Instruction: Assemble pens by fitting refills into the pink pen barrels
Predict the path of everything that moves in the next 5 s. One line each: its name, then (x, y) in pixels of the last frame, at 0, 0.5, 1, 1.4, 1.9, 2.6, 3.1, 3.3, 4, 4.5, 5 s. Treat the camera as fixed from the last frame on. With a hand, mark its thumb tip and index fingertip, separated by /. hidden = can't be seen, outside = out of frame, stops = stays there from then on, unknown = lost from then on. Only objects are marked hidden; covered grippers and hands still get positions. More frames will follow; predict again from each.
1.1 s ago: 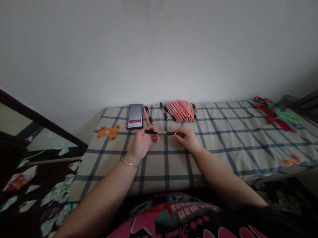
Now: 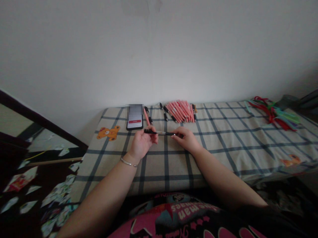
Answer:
black and clear pen: (161, 133) (161, 133) (164, 130) (167, 128) (186, 116) (184, 110) stops
left hand: (145, 129)/(154, 131) (144, 127)/(154, 131) (149, 128)/(154, 127) (152, 130)/(156, 127) (152, 131)/(155, 130) (152, 132)/(155, 131) (152, 132)/(156, 131) (152, 132)/(155, 131) (149, 131)/(148, 133) stops
right hand: (171, 136)/(170, 135) (171, 136)/(170, 135) (176, 131)/(172, 128) (180, 127)/(179, 125) (202, 113)/(198, 111) (186, 116)/(185, 112) (187, 118)/(189, 113) (178, 122)/(177, 118) (155, 125)/(150, 119) (154, 125)/(153, 120) (157, 124)/(153, 120)

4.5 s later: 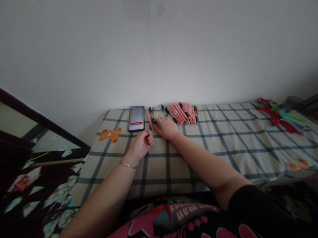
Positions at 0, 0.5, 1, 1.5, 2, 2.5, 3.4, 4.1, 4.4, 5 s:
black and clear pen: (153, 117) (154, 117) (160, 122) (167, 133) (169, 134) (167, 139) stops
left hand: (150, 134)/(150, 135) (151, 134)/(150, 135) (151, 133)/(150, 134) (150, 133)/(150, 134) (150, 133)/(151, 134) (151, 133)/(151, 134) (163, 144)/(165, 141) stops
right hand: (155, 126)/(155, 121) (158, 125)/(155, 122) (167, 134)/(162, 128) (178, 139)/(174, 140) (175, 140)/(173, 135) (177, 140)/(174, 139) (173, 143)/(170, 141) (170, 143)/(168, 141) (171, 143)/(169, 140) (171, 143)/(168, 138)

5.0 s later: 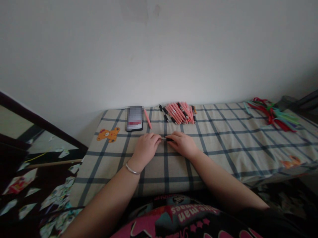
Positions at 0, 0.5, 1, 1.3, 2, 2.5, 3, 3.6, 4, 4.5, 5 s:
right hand: (169, 142)/(166, 137) (172, 139)/(169, 137) (171, 140)/(170, 139) (172, 141)/(170, 139) (173, 137)/(172, 138) stops

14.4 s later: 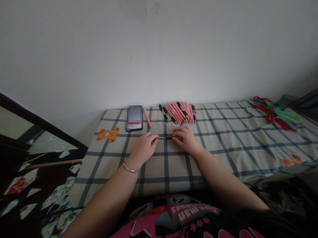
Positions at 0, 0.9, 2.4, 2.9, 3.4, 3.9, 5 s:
right hand: (173, 138)/(172, 138) (173, 139)/(171, 136) (173, 139)/(171, 138) (174, 140)/(172, 138) (173, 138)/(171, 138) (174, 138)/(172, 136) (182, 127)/(180, 128)

